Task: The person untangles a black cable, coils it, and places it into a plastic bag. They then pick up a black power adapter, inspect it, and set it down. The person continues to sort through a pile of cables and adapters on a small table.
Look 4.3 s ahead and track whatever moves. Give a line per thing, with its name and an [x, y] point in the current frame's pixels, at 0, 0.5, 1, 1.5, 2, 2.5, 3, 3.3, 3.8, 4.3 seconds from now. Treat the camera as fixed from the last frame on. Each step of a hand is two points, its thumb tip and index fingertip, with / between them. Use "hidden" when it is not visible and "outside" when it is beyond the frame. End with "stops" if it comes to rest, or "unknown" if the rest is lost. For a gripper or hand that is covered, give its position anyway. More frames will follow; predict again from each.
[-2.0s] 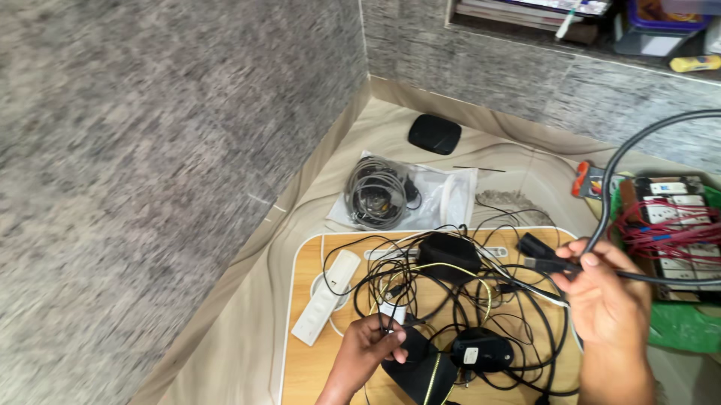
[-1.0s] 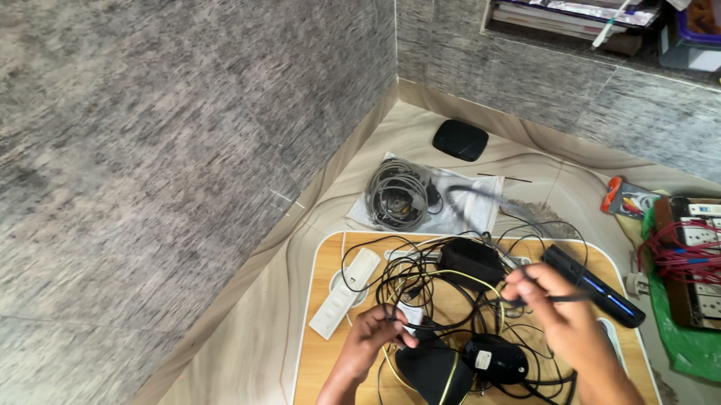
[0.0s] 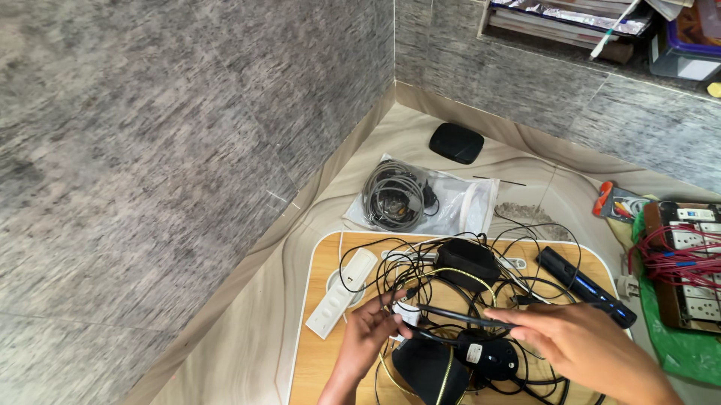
thick black HDMI cable: [473, 321] [439, 300] [381, 275] [398, 282] [379, 284] [362, 222] [363, 212] [430, 238] [421, 240] [390, 218]
left hand: [399, 318]/[401, 293] [432, 338]/[451, 301] [443, 308]/[439, 268] [399, 287]/[387, 280] [363, 267]/[356, 264] [336, 251]/[337, 254] [340, 255]/[346, 258] [370, 275]/[371, 254] [386, 251]/[389, 258] [378, 231]/[384, 241]
right hand: [513, 336]/[488, 310] [463, 319]/[457, 307] [450, 297]/[431, 270] [518, 280]/[506, 280] [552, 295]/[545, 272] [498, 293]/[508, 256] [381, 297]/[365, 292] [416, 246]/[404, 251] [433, 264]/[426, 250] [434, 289]/[426, 276]

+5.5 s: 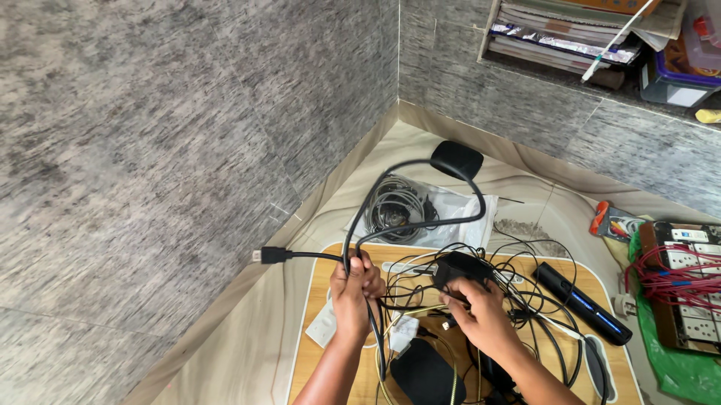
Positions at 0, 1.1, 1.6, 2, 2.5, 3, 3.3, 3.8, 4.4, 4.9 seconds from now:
thick black HDMI cable: [372, 235] [382, 283] [420, 256] [427, 250] [429, 239] [429, 239] [416, 233] [445, 259] [485, 243] [531, 226]
thin black cable: [451, 301] [495, 244] [440, 302] [389, 323] [466, 337] [378, 355] [343, 381] [404, 402] stops
left hand: [353, 258]/[366, 266] [381, 298]/[366, 313] [428, 262]/[412, 271] [428, 253]/[421, 255] [429, 248]/[419, 250] [432, 246]/[422, 245] [440, 234]/[430, 248] [467, 262]/[457, 240] [478, 265]/[486, 251] [443, 297]/[447, 294]
right hand: [444, 300]/[446, 292] [494, 271]/[479, 270] [439, 317]/[432, 292] [423, 339]/[403, 315] [466, 320]/[472, 306] [446, 358]/[401, 343] [450, 356]/[438, 314] [457, 267]/[464, 254] [494, 241]/[480, 243] [528, 242]/[516, 245]

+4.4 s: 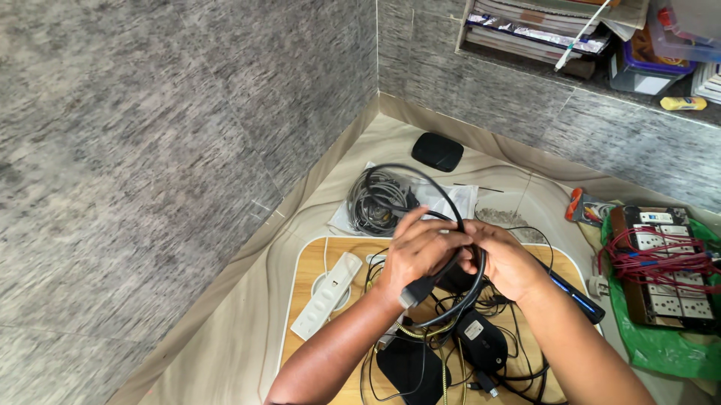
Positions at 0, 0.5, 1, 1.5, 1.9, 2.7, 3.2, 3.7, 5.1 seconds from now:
thick black HDMI cable: [462, 231] [505, 213] [557, 201] [543, 193] [557, 195] [541, 186] [516, 181] [515, 213] [458, 284]
left hand: [455, 253]/[463, 238] [425, 286]/[428, 284] [451, 330]/[460, 313] [448, 334]/[458, 318] [437, 339]/[441, 330] [440, 306]/[433, 304] [429, 279]/[435, 273] [423, 281]/[429, 275] [426, 286]/[439, 279]
right hand: [471, 229]/[458, 231] [503, 229]/[492, 231] [567, 216]/[546, 211] [544, 207]/[529, 201] [551, 207]/[546, 202] [535, 201]/[531, 196] [541, 191]/[521, 197] [520, 219]/[530, 225] [475, 289]/[463, 290]

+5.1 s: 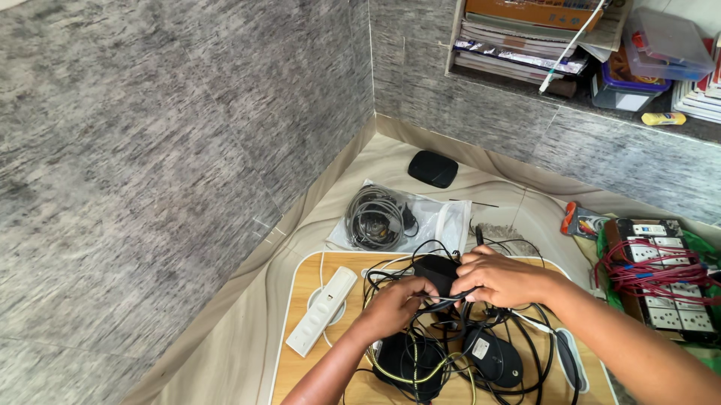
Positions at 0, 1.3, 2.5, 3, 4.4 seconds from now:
thick black HDMI cable: [453, 299] [451, 292] [492, 277] [544, 217] [522, 227]
left hand: [421, 301]/[434, 294] [439, 291]/[443, 276] [419, 291]/[418, 288] [416, 335]/[416, 320] [425, 289]/[414, 251]
right hand: [470, 305]/[458, 305] [459, 299]/[429, 306] [495, 271]/[487, 269] [596, 180]/[558, 205] [533, 212]/[555, 196]

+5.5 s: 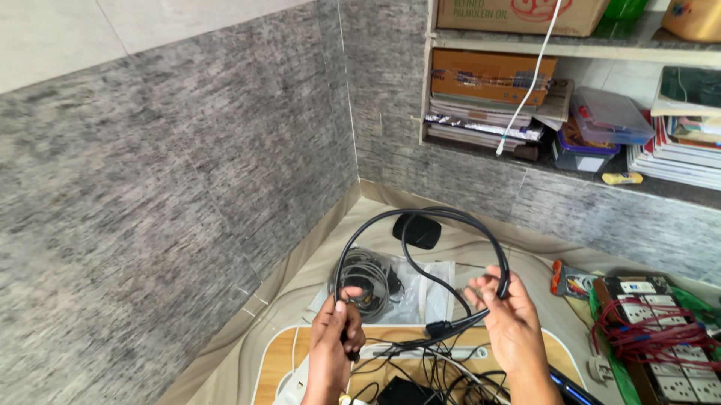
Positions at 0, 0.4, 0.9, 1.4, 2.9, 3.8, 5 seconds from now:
thick black HDMI cable: [451, 214] [452, 258] [404, 265] [404, 209] [458, 260] [432, 266] [439, 288]
left hand: [340, 303]/[358, 295] [300, 308]/[321, 307] [228, 320]/[242, 321] [259, 304]/[280, 300] [318, 342]/[341, 339] [220, 326]/[227, 315] [383, 330]/[400, 305]
right hand: [487, 293]/[488, 269] [485, 294]/[490, 282] [506, 275]/[506, 271] [546, 269]/[552, 262] [442, 292]/[481, 254] [447, 303]/[456, 281] [432, 357]/[407, 332]

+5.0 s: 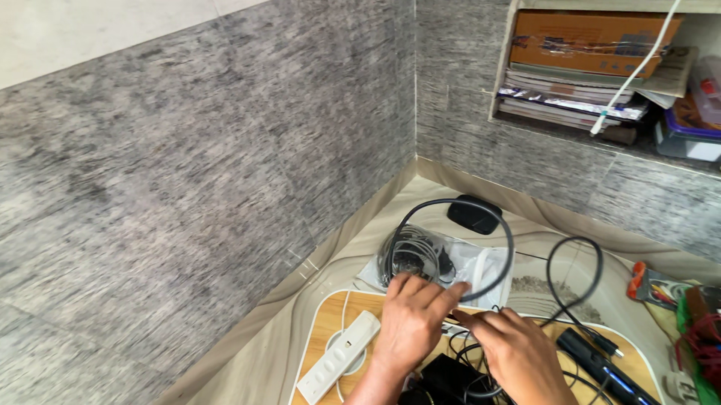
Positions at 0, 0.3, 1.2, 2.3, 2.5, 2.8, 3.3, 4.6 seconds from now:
thick black HDMI cable: [504, 273] [522, 299] [507, 300] [509, 315] [509, 305] [511, 296] [490, 281] [398, 130]
left hand: [441, 306]/[462, 284] [460, 317]/[481, 298] [472, 320]/[459, 317] [441, 318]/[469, 330] [444, 315]/[468, 325] [438, 309]/[459, 322] [395, 308]/[426, 317] [290, 293]/[313, 283]
right hand: [486, 343]/[463, 313] [515, 346]/[493, 320] [559, 310]/[543, 292] [521, 316]/[530, 307] [528, 302]/[531, 302] [523, 301]/[523, 294] [506, 287]/[503, 252] [565, 160]/[560, 162]

